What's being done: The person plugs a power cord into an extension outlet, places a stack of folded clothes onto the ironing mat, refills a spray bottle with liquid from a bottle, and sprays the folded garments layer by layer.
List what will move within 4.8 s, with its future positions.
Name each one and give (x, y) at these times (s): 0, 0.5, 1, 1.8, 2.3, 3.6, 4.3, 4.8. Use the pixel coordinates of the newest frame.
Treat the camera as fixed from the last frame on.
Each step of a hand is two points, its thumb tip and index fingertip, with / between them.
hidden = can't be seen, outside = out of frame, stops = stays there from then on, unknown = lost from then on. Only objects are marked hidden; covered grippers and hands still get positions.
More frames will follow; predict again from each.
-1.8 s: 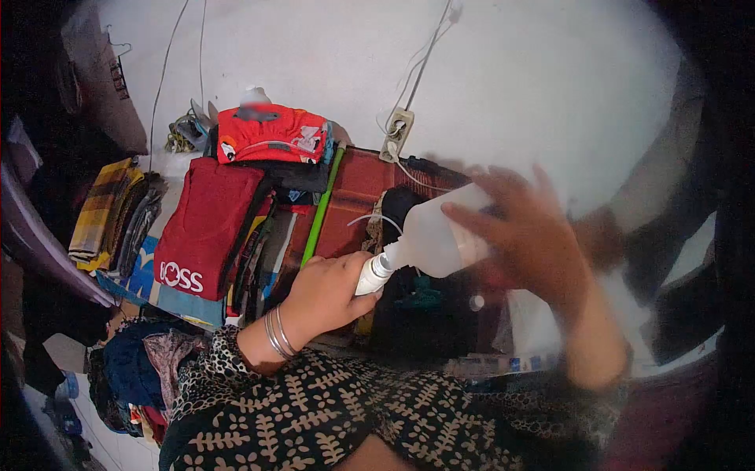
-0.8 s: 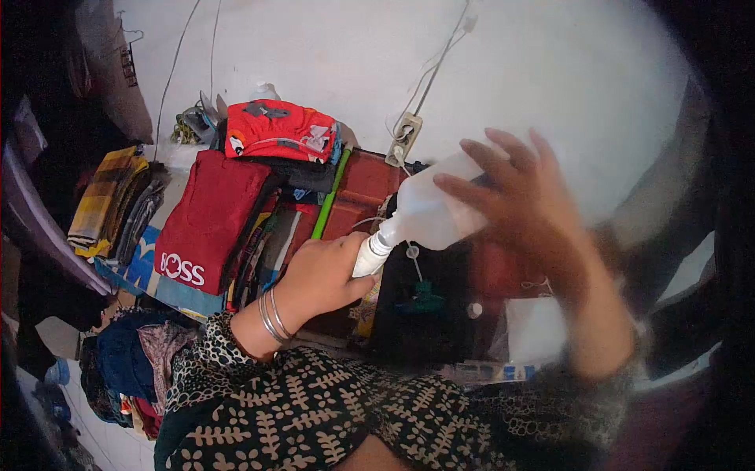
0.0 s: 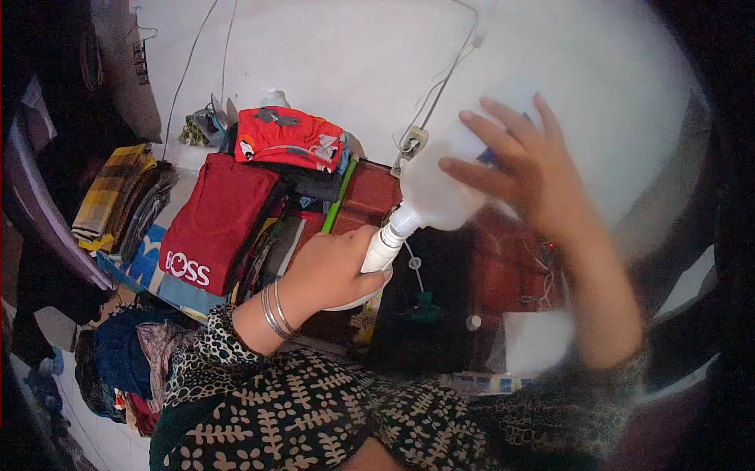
translucent plastic refill bottle: (466, 161) (478, 141) (486, 146) (483, 138) (485, 140) stops
white spray bottle: (369, 268) (375, 269) (381, 272) (383, 266) stops
left hand: (385, 276)/(371, 243) (394, 272)/(383, 235) (403, 276)/(390, 240) (406, 270)/(393, 233) stops
right hand: (494, 185)/(452, 166) (500, 160)/(455, 152) (501, 168)/(465, 169) (503, 166)/(461, 167) (505, 167)/(461, 168) (505, 172)/(461, 174) stops

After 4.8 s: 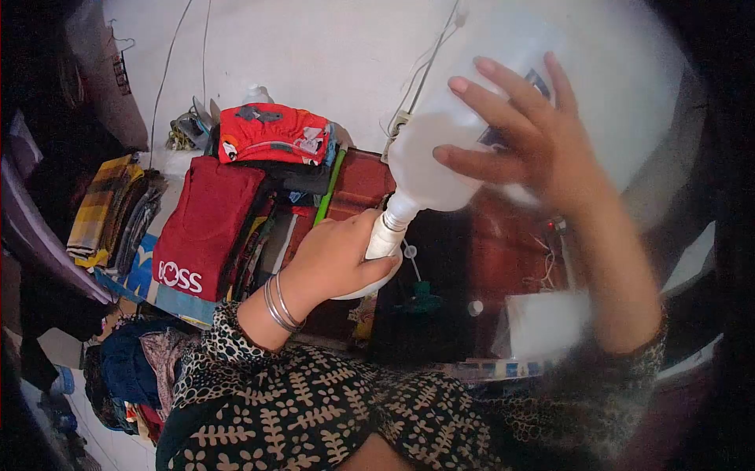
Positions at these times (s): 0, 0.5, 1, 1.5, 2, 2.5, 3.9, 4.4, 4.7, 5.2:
translucent plastic refill bottle: (467, 125) (473, 134) (464, 183) (510, 239) (501, 256) stops
white spray bottle: (373, 260) (375, 259) (385, 254) (350, 270) (336, 278) stops
left hand: (395, 261)/(377, 227) (396, 261)/(380, 225) (397, 266)/(387, 229) (358, 277)/(351, 250) (341, 287)/(336, 265) (344, 287)/(337, 264) (342, 290)/(337, 268) stops
right hand: (493, 156)/(448, 163) (495, 162)/(454, 165) (492, 198)/(465, 165) (493, 253)/(528, 230) (487, 269)/(524, 255) (417, 256)/(411, 242) (503, 211)/(513, 218) (502, 221)/(513, 228) (516, 199)/(519, 202) (471, 309)/(475, 302)

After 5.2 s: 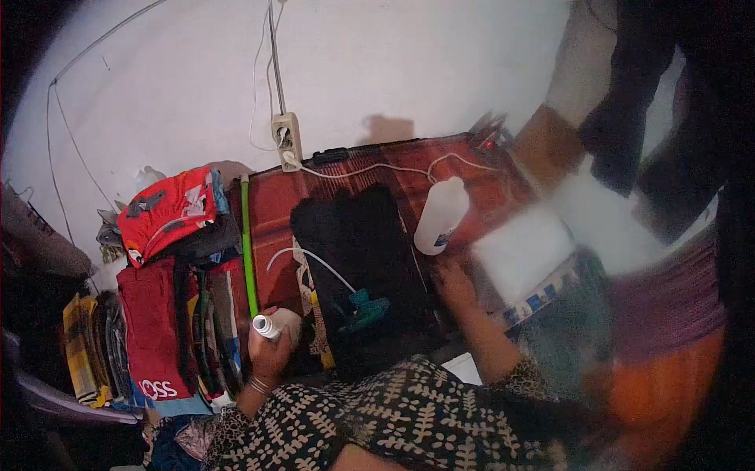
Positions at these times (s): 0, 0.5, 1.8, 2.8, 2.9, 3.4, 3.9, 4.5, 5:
translucent plastic refill bottle: (441, 217) (441, 217) (434, 220) (435, 221) (434, 221) (430, 224) (409, 197) (126, 162) (162, 176)
white spray bottle: (280, 325) (279, 325) (277, 325) (279, 323) (281, 322) (277, 318) (179, 343) (171, 332) (162, 338)
white screw cap: hidden hidden (456, 183) (458, 184) (457, 185) (452, 186) (452, 148) (126, 131) (161, 162)
left hand: (285, 329)/(272, 313) (285, 328)/(269, 312) (290, 329)/(271, 313) (289, 329)/(273, 311) (291, 328)/(273, 312) (289, 327)/(271, 310) (187, 349)/(174, 316) (178, 343)/(174, 320) (165, 351)/(165, 328)
right hand: (436, 278)/(437, 269) (453, 183)/(455, 166) (452, 183)/(471, 172) (448, 186)/(455, 174) (451, 183)/(459, 174) (435, 182)/(460, 168) (423, 160)/(470, 125) (126, 155)/(133, 118) (160, 181)/(164, 152)

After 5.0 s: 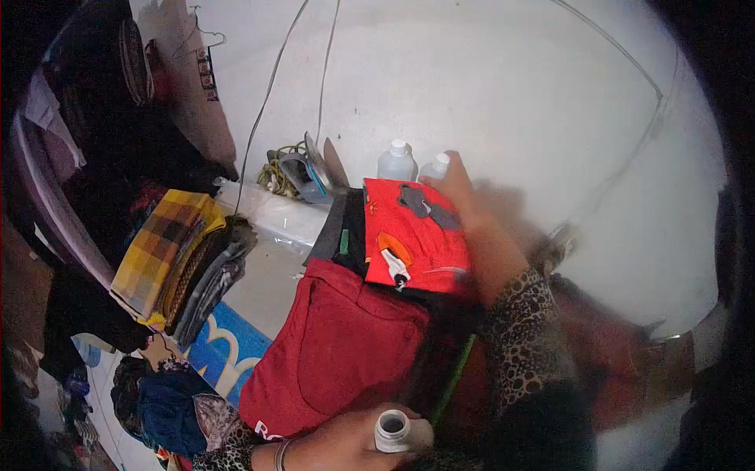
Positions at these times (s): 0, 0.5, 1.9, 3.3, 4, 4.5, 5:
white spray bottle: (405, 436) (413, 428) outside (321, 465) outside outside outside
dark red folded BOSS shirt: (336, 351) (336, 351) (361, 320) (354, 333) (335, 393) (329, 381) (322, 396)
left hand: (404, 458)/(422, 428) (422, 451)/(423, 416) outside outside/(348, 446) outside/(231, 470) outside/(211, 466) outside
right hand: (423, 178)/(448, 151) (444, 152)/(460, 132) (381, 379)/(366, 368) (321, 385)/(325, 384) outside/(286, 455) outside/(286, 452) outside/(311, 443)

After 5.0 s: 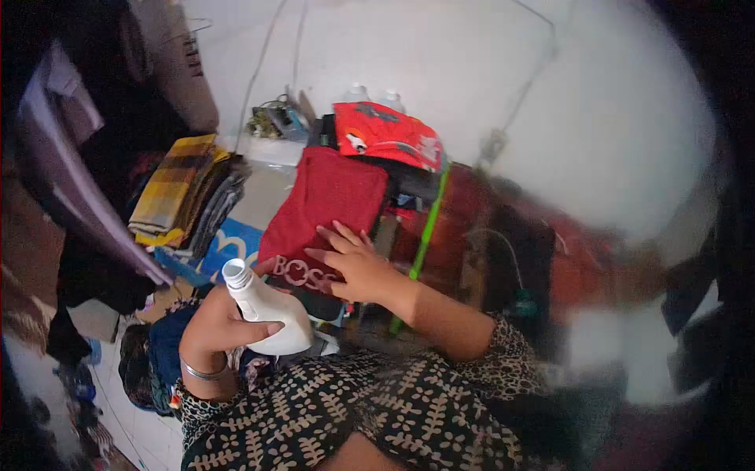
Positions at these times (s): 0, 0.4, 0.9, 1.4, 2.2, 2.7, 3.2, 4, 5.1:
white spray bottle: (271, 316) (365, 307) (490, 308) (510, 312) (534, 323) (539, 316) (537, 315) (541, 324) (575, 349)
green trigger spray head with tube: (524, 306) (560, 313) (596, 318) (659, 329) (632, 297) (611, 290) (613, 285) (593, 297) (644, 313)
left hand: (278, 335)/(275, 273) (372, 325)/(380, 278) (499, 323)/(493, 286) (517, 328)/(508, 292) (545, 330)/(535, 295) (549, 322)/(546, 292) (548, 323)/(545, 294) (541, 331)/(541, 297) (563, 313)/(567, 325)
right hand: (325, 285)/(313, 252) (528, 309)/(544, 298) (572, 321)/(578, 312) (645, 327)/(644, 307) (591, 291)/(582, 260) (581, 263)/(558, 241) (579, 292)/(556, 247) (549, 310)/(547, 293) (594, 328)/(597, 302)

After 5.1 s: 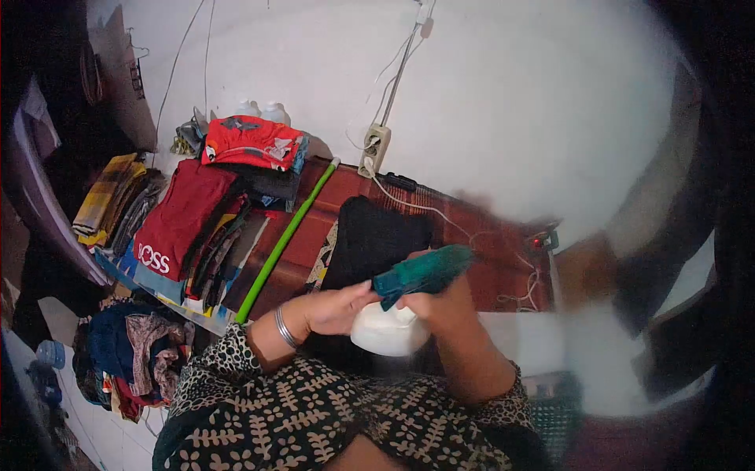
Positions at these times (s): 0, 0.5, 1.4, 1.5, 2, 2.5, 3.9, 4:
white spray bottle: (389, 327) (393, 291) (398, 281) (399, 283) (402, 299) (405, 298) (418, 350) (416, 359)
green trigger spray head with tube: (425, 271) (444, 233) (454, 233) (457, 226) (464, 235) (474, 245) (450, 300) (446, 308)
left hand: (373, 285)/(403, 302) (388, 312)/(394, 289) (387, 291)/(379, 270) (374, 285)/(378, 271) (391, 314)/(388, 279) (393, 325)/(384, 288) (296, 332)/(317, 317) (298, 334)/(320, 319)
right hand: (391, 298)/(395, 267) (417, 247)/(417, 235) (422, 245)/(424, 233) (428, 240)/(427, 229) (430, 244)/(433, 235) (443, 242)/(441, 241) (425, 293)/(428, 290) (424, 301)/(428, 298)

